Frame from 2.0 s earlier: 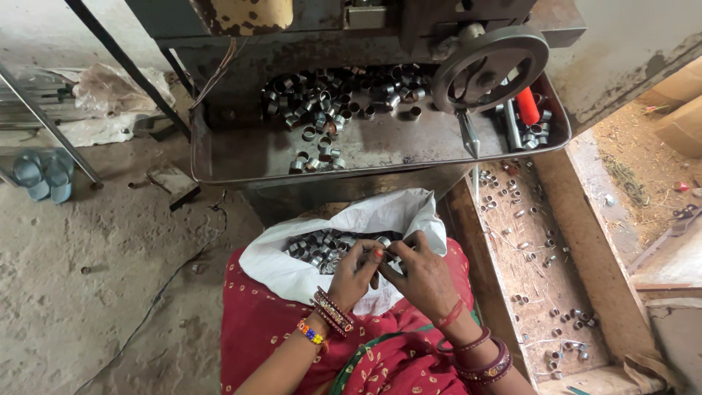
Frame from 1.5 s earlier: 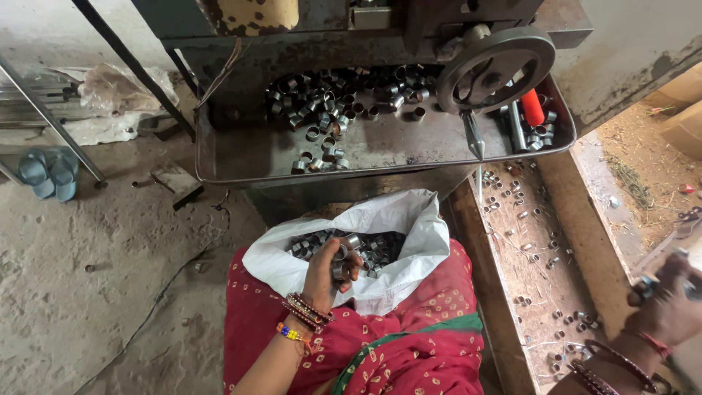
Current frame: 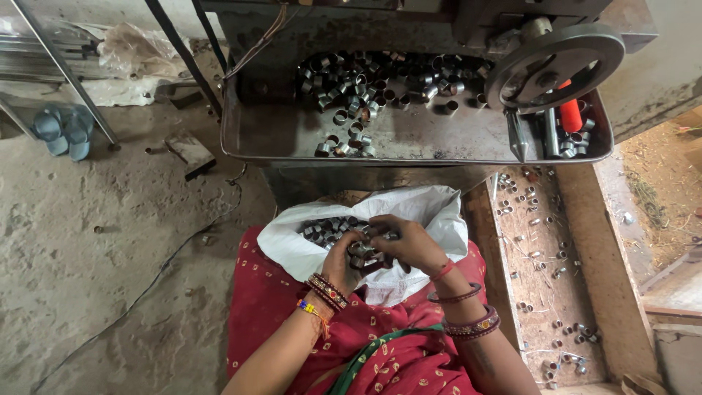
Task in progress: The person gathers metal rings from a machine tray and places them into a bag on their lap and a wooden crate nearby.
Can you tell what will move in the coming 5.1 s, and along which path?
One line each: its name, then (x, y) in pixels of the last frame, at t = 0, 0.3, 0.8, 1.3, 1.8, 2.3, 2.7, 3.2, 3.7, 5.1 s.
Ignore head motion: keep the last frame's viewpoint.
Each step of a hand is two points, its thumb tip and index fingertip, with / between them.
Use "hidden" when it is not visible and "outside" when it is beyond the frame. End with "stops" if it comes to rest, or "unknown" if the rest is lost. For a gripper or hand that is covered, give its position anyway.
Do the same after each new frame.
handful of metal rings: hidden (399, 235) (359, 251) (361, 267) (360, 268) (351, 251) (371, 242) (354, 225) hidden hidden
handful of metal rings: (349, 147) (349, 147) (349, 147) (345, 140) (375, 141) (426, 215) (399, 248) (380, 231) hidden hidden
handful of metal rings: hidden hidden hidden hidden hidden hidden hidden hidden (371, 101) (380, 241)
left hand: (356, 232)/(367, 233) (366, 241)/(366, 242) (351, 235)/(369, 233) (361, 247)/(370, 253) (359, 244)/(368, 250) (349, 239)/(357, 232) (381, 247)/(381, 215) (360, 223)/(363, 204) (262, 100)/(265, 92) (360, 229)/(373, 232)
right hand: (374, 243)/(370, 222) (401, 218)/(390, 219) (355, 258)/(361, 223) (330, 149)/(339, 125) (357, 150)/(376, 145) (456, 181)/(427, 192) (413, 227)/(388, 225) (389, 224)/(378, 216) (351, 124)/(373, 77) (398, 225)/(389, 210)

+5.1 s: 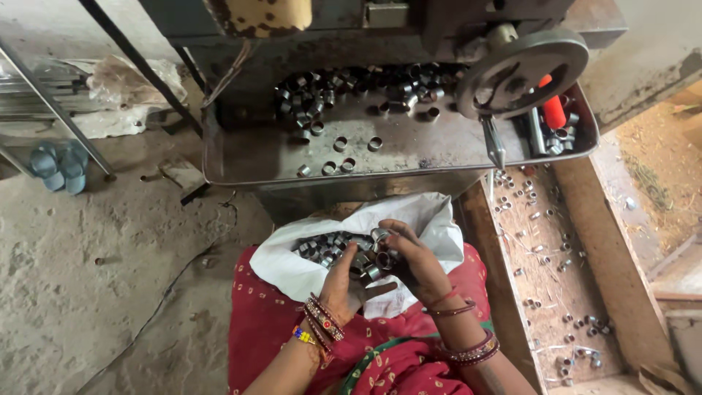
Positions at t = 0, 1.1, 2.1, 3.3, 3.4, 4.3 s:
handful of metal rings: (375, 257) (429, 254) (392, 274) (425, 269) (429, 294) (433, 252)
left hand: (354, 246)/(368, 248) (354, 260)/(369, 257) (379, 270)/(383, 261) (371, 272)/(369, 254) (360, 266)/(356, 253) (424, 303)/(429, 277)
right hand: (391, 240)/(382, 225) (448, 239)/(420, 224) (400, 255)/(388, 259) (405, 276)/(409, 275) (410, 302)/(421, 299) (442, 230)/(417, 222)

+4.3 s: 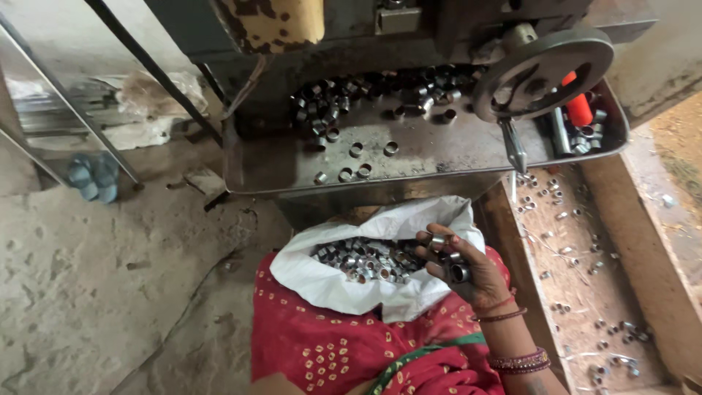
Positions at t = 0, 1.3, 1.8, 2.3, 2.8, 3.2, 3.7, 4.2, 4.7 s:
handful of metal rings: hidden (429, 103) (389, 154) (408, 159) (426, 242) (427, 240) (423, 245) (408, 246) (401, 266)
left hand: (437, 315)/(440, 289) (372, 189)/(333, 151) (386, 168)/(373, 149) (398, 177)/(394, 153) (384, 262)/(383, 234) (372, 282)/(373, 264) (370, 295)/(369, 271) (381, 298)/(376, 269) (399, 286)/(412, 270)
right hand: (456, 235)/(431, 227) (406, 130)/(419, 92) (392, 138)/(393, 138) (425, 134)/(404, 136) (437, 223)/(416, 214) (437, 223)/(414, 214) (438, 218)/(420, 220) (422, 234)/(404, 236) (416, 243)/(391, 247)

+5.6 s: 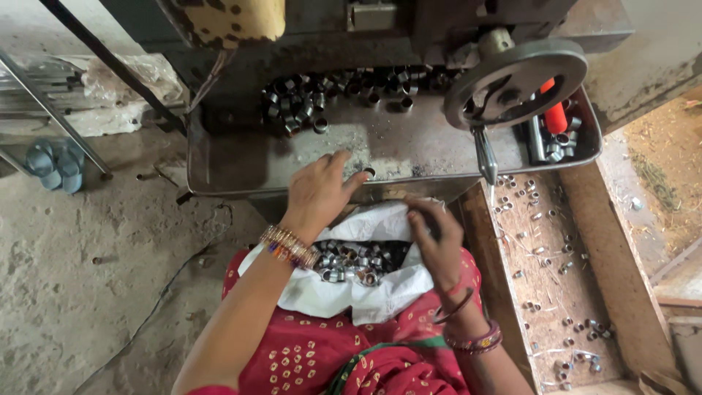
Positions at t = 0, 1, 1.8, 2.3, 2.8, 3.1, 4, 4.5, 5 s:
handful of metal rings: hidden (314, 114) (321, 159) (336, 239) (345, 259) (341, 271) hidden hidden hidden
handful of metal rings: hidden hidden (356, 153) (356, 153) (356, 153) (356, 153) (356, 126) (372, 128) (367, 182)
left hand: (367, 175)/(347, 154) (338, 134)/(327, 132) (310, 160)/(325, 141) (318, 219)/(347, 212) (335, 239)/(354, 239) (349, 271)/(344, 255) (368, 161)/(342, 122) (389, 143)/(364, 109) (378, 171)/(365, 151)
right hand: (411, 215)/(410, 201) (372, 117)/(381, 85) (417, 138)/(409, 136) (363, 206)/(354, 203) (349, 240)/(351, 229) (394, 171)/(403, 144) (375, 141)/(376, 116) (394, 115)/(384, 117) (397, 154)/(383, 160)

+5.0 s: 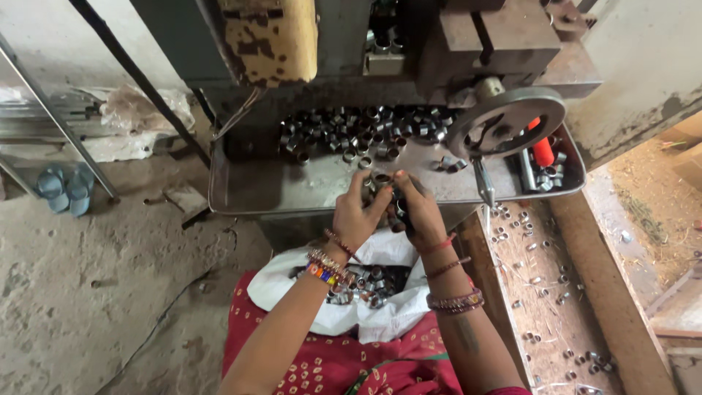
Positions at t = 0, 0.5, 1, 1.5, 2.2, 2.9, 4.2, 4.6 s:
handful of metal rings: (385, 195) (358, 267) (402, 257) (352, 294) (319, 277) (327, 277) (351, 291) (346, 293)
handful of metal rings: hidden hidden hidden hidden (435, 142) (381, 161) (374, 270) hidden
left hand: (388, 190)/(376, 173) (344, 243)/(369, 258) (354, 288)/(347, 282) (344, 276)/(359, 275) (309, 264)/(326, 270) (309, 261)/(333, 258) (337, 268)/(360, 274) (342, 275)/(358, 276)
right hand: (404, 176)/(391, 182) (366, 231)/(364, 226) (409, 227)/(393, 237) (347, 280)/(350, 250) (421, 144)/(447, 130) (369, 160)/(374, 156) (361, 286)/(358, 262) (365, 212)/(369, 193)

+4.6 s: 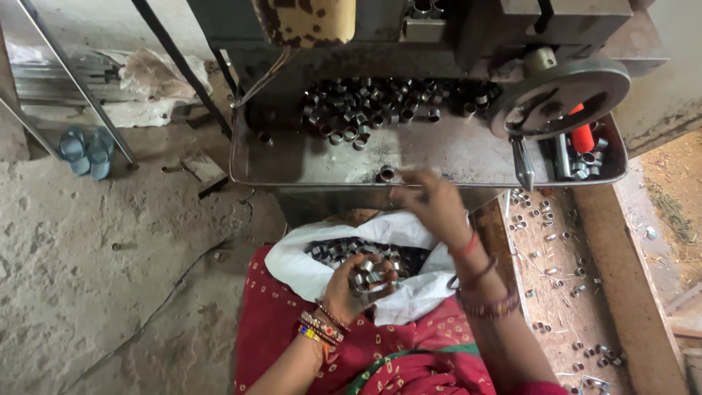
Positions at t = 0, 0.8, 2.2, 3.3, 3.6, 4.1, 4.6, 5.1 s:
handful of metal rings: hidden (382, 140) (417, 261) (366, 281) (368, 283) (371, 274) (354, 274) (361, 271)
handful of metal rings: hidden hidden (385, 171) (383, 164) (403, 168) (454, 199) (431, 247) (389, 259)
left hand: (361, 255)/(377, 258) (365, 251)/(381, 255) (373, 283)/(367, 263) (361, 262)/(371, 268) (363, 265)/(375, 271) (369, 251)/(378, 250) (351, 252)/(361, 255) (353, 248)/(373, 251)
right hand: (392, 193)/(397, 174) (373, 154)/(381, 127) (417, 247)/(413, 249) (369, 175)/(377, 153) (398, 178)/(407, 162) (480, 174)/(451, 173) (455, 222)/(423, 222) (378, 269)/(377, 250)

